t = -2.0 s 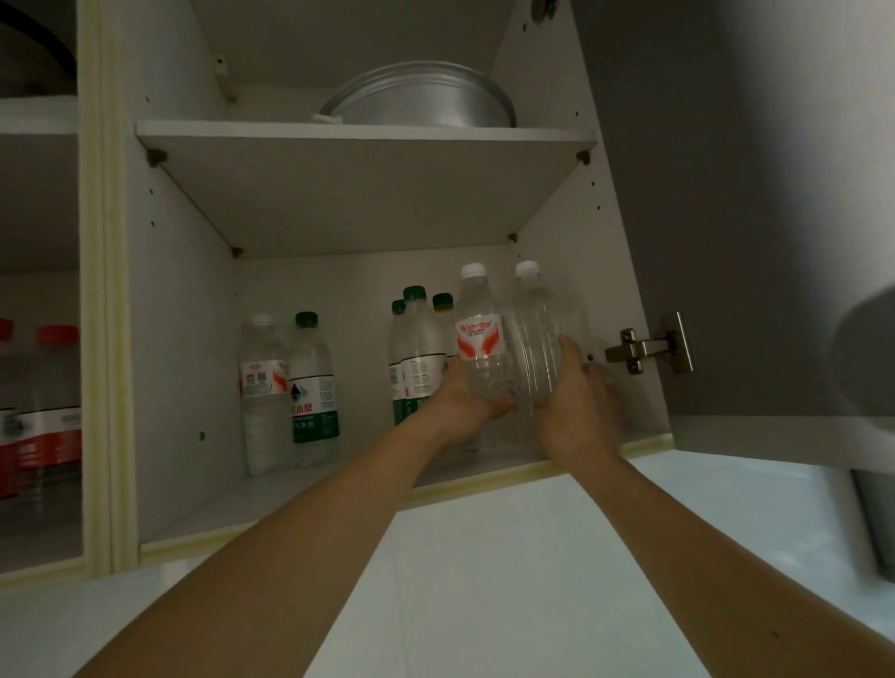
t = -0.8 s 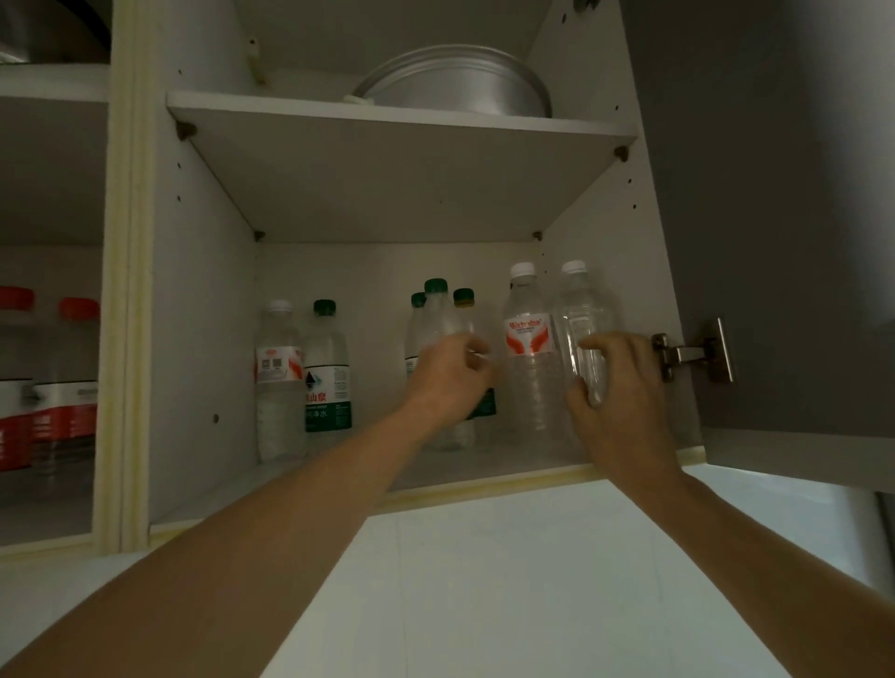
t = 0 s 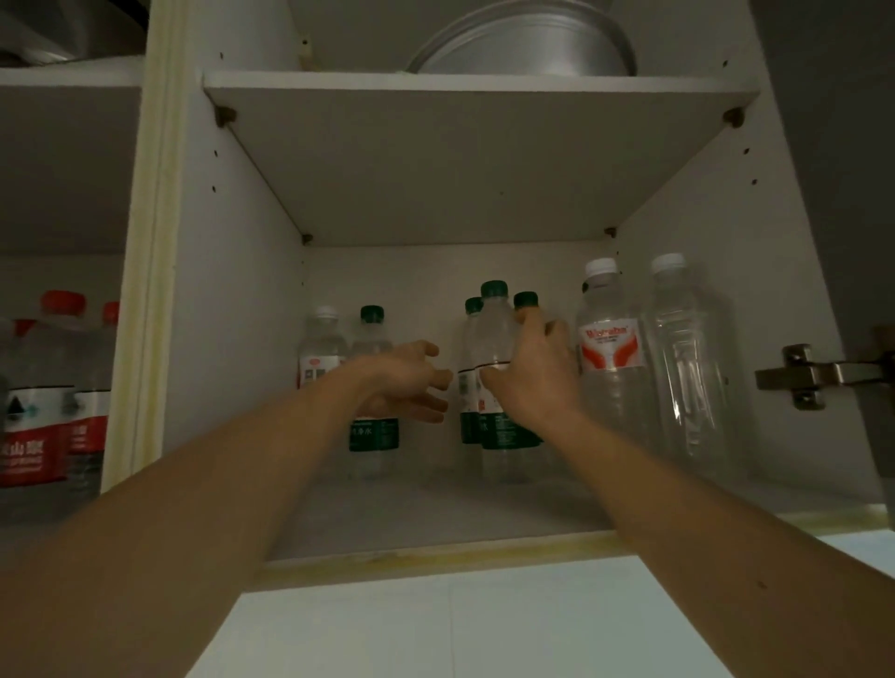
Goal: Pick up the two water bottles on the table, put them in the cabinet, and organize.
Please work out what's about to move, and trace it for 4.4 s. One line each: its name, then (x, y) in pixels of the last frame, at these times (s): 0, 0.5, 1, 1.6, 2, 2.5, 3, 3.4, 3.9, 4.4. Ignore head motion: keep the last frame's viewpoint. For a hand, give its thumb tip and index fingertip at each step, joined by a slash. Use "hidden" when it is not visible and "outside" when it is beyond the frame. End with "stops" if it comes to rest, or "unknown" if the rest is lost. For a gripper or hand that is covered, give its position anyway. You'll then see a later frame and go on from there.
green-capped bottle with green label: (473, 384) (475, 388) (457, 389) (422, 390) (397, 388) (397, 392) (403, 392) stops
green-capped bottle with green label: (502, 382) (504, 382) (502, 382) (484, 384) (465, 385) stops
green-capped bottle with yellow neck ring: (530, 328) (530, 328) (530, 328) (530, 328) (530, 328) (530, 328) (530, 328) (530, 328) (530, 328) (503, 387)
left hand: (455, 379)/(442, 350) (477, 399)/(481, 366) (466, 389)/(455, 365) (453, 396)/(422, 305) (428, 412)/(426, 311) (428, 411)/(422, 309) (431, 442)/(427, 320) (423, 439)/(423, 325) (431, 429)/(426, 322) (456, 431)/(454, 324)
right hand: (483, 375)/(516, 319) (485, 393)/(517, 349) (488, 394)/(512, 354) (464, 416)/(488, 380) (448, 419)/(465, 398) (472, 440)/(456, 321) (470, 455)/(452, 330) (471, 452)/(459, 334) (480, 444)/(464, 330) (554, 457)/(485, 342)

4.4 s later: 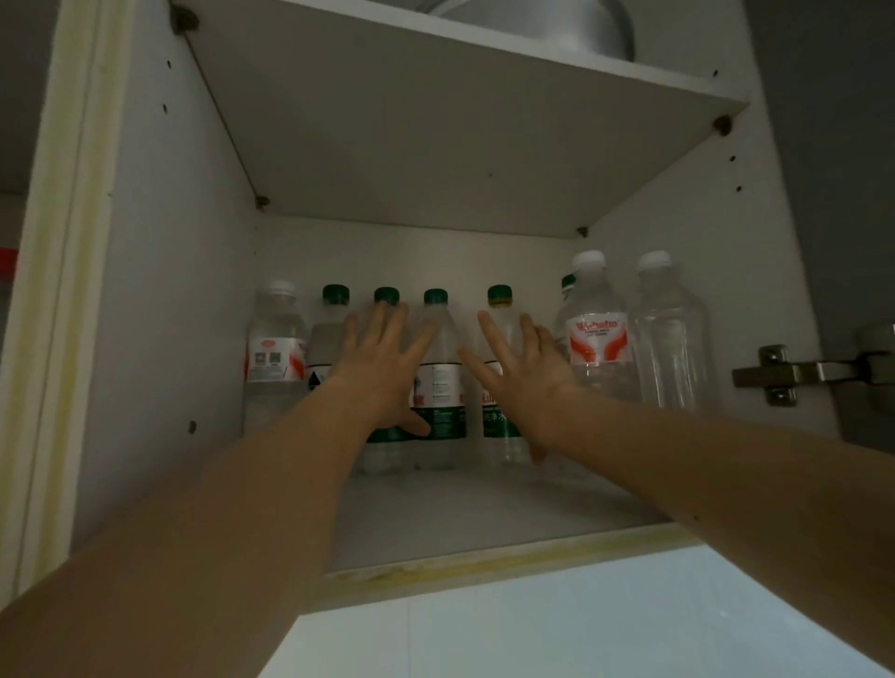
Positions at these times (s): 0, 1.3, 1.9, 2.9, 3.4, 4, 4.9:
white-capped Wahaha bottle with red label: (600, 352) (600, 352) (596, 360) (400, 361) (391, 362) stops
green-capped bottle with green label: (387, 380) (404, 368) (404, 368) hidden hidden hidden hidden
green-capped bottle with red label: (566, 319) (566, 319) (566, 319) (566, 319) (566, 319) (588, 368) (532, 374)
left hand: (428, 426)/(430, 312) (548, 336)/(513, 285) (644, 395)/(594, 340) (451, 385)/(387, 292) (571, 335)/(527, 277) (600, 381)/(565, 271) (552, 382)/(542, 313)
right hand: (529, 454)/(464, 332) (608, 391)/(640, 320) (663, 410)/(691, 349) (637, 410)/(669, 358) (653, 411)/(689, 351) (667, 410)/(697, 347) (666, 412)/(700, 345)

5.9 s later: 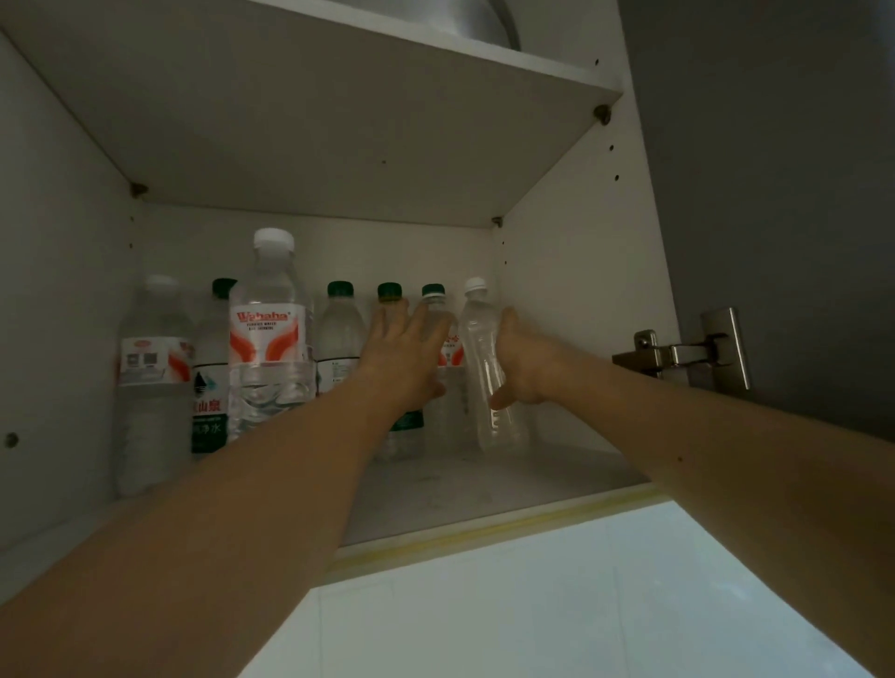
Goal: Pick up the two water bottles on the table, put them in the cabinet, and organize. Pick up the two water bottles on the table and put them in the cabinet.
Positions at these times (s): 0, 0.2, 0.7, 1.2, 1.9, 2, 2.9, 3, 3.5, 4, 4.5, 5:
left hand: (444, 385)/(447, 307) (445, 387)/(443, 302) (443, 397)/(442, 306) (450, 341)/(442, 296) unknown
right hand: (484, 405)/(503, 313) (500, 416)/(484, 298) (493, 411)/(475, 307) (485, 369)/(481, 317) unknown

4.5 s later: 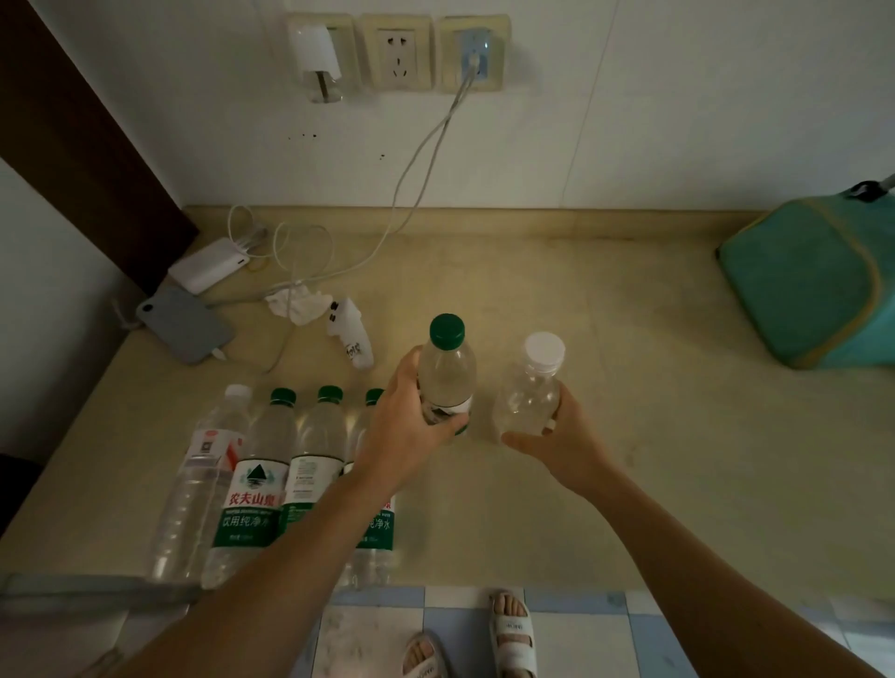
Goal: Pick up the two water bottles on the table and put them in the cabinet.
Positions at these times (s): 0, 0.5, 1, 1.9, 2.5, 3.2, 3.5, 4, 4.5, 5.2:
green-capped bottle with green label: (446, 377) (434, 354) hidden hidden hidden hidden hidden hidden hidden hidden
smooth clear bottle with wide cap: (530, 391) (553, 353) hidden hidden hidden hidden hidden hidden hidden hidden
green-capped bottle with green label: (312, 482) (312, 482) (312, 482) (312, 482) (312, 482) (312, 482) (312, 482) (312, 482) (306, 489) (305, 427)
green-capped bottle with green label: (373, 496) (373, 496) (373, 496) (373, 496) (373, 496) (373, 496) (373, 496) (373, 496) (363, 494) (378, 437)
left hand: (472, 417)/(432, 347) (468, 394)/(433, 351) outside unknown
right hand: (501, 437)/(521, 382) (508, 405)/(532, 363) outside unknown

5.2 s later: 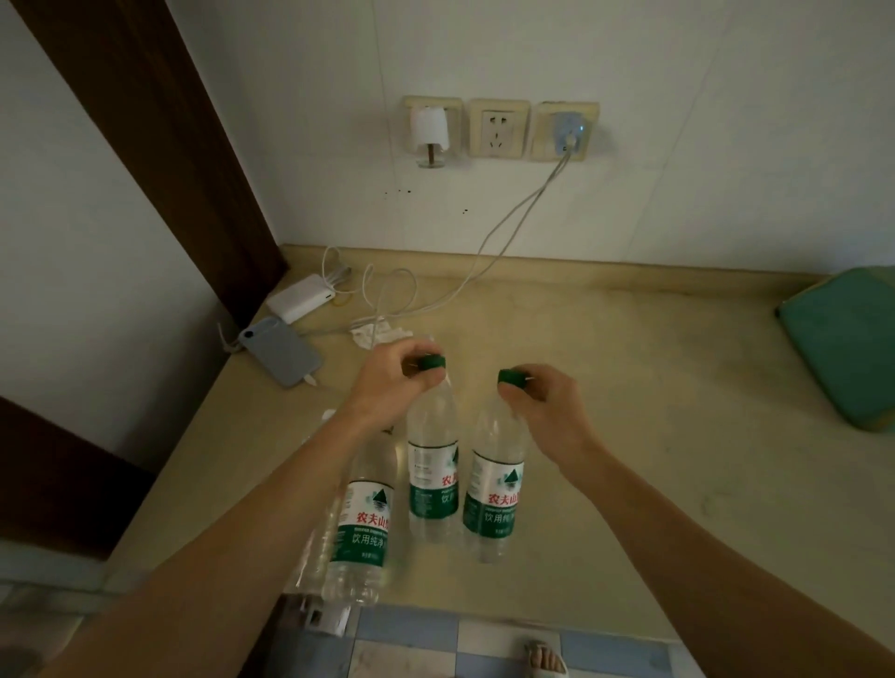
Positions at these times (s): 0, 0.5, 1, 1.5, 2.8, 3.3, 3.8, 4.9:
green-capped bottle with green label: (434, 454) (447, 415) (444, 398) (487, 405) hidden hidden hidden hidden
green-capped bottle with green label: (496, 468) (529, 428) (526, 409) (563, 420) hidden hidden hidden hidden
left hand: (442, 372)/(442, 348) (451, 379)/(448, 340) (469, 433)/(434, 392) (509, 438)/(485, 405) unknown
right hand: (501, 385)/(505, 379) (523, 392)/(534, 367) (495, 444)/(524, 398) (524, 451)/(554, 417) unknown

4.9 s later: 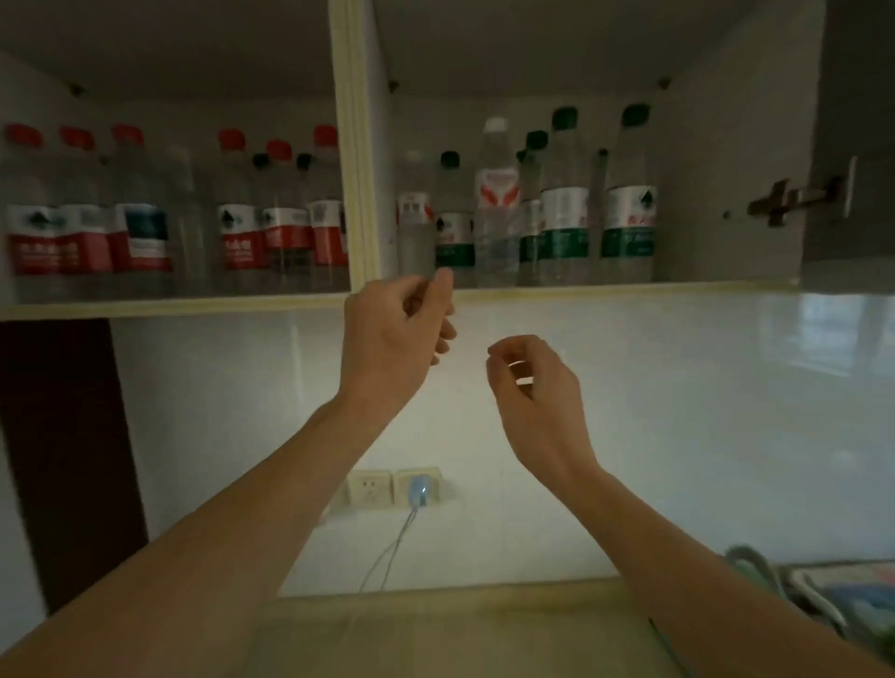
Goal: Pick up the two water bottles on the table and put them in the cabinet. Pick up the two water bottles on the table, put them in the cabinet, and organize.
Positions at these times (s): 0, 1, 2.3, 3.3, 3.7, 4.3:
white-capped bottle with red label: hidden outside outside outside outside (460, 625)
green-capped bottle with green label: hidden outside outside outside outside (551, 618)
left hand: (448, 272)/(452, 312) outside outside outside outside outside/(461, 608)
right hand: (496, 356)/(490, 347) outside outside outside outside (523, 675)/(549, 609)

